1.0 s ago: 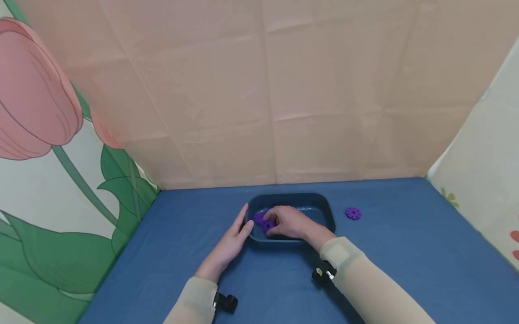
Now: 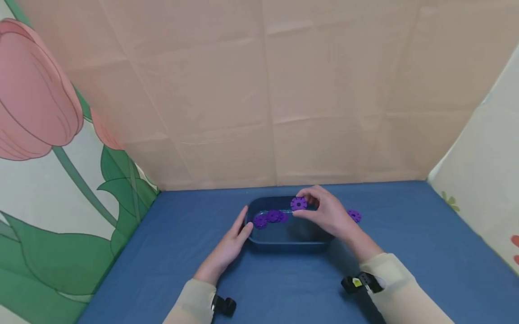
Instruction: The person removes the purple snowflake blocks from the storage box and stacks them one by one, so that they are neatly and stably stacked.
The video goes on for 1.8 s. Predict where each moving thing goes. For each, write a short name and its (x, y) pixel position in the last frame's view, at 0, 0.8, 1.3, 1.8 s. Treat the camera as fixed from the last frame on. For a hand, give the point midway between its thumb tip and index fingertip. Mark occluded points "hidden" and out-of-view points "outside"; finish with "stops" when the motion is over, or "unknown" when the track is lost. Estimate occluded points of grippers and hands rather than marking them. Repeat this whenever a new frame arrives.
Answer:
purple snowflake block: (298, 204) (333, 196) (350, 198) (354, 208)
right hand: (305, 206) (340, 198) (358, 199) (362, 206)

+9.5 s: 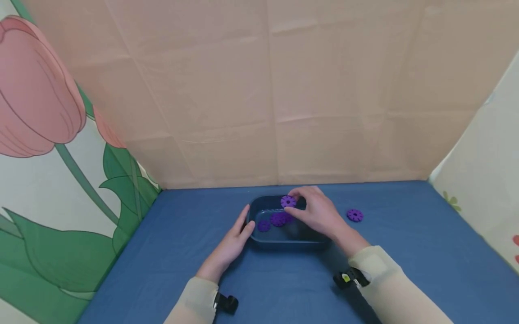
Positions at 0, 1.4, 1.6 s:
purple snowflake block: (288, 202) (346, 194) (351, 196)
right hand: (296, 204) (356, 196) (361, 198)

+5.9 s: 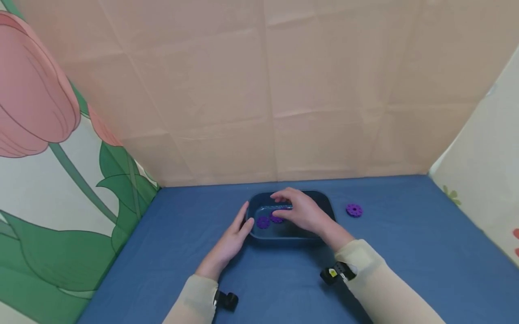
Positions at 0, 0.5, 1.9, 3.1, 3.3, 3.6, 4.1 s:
purple snowflake block: (264, 222) (264, 222) (264, 222) (265, 221) (265, 220) (267, 216) (278, 205)
right hand: (281, 206) (272, 213) (271, 224) (273, 221) (273, 221) (274, 217) (286, 207)

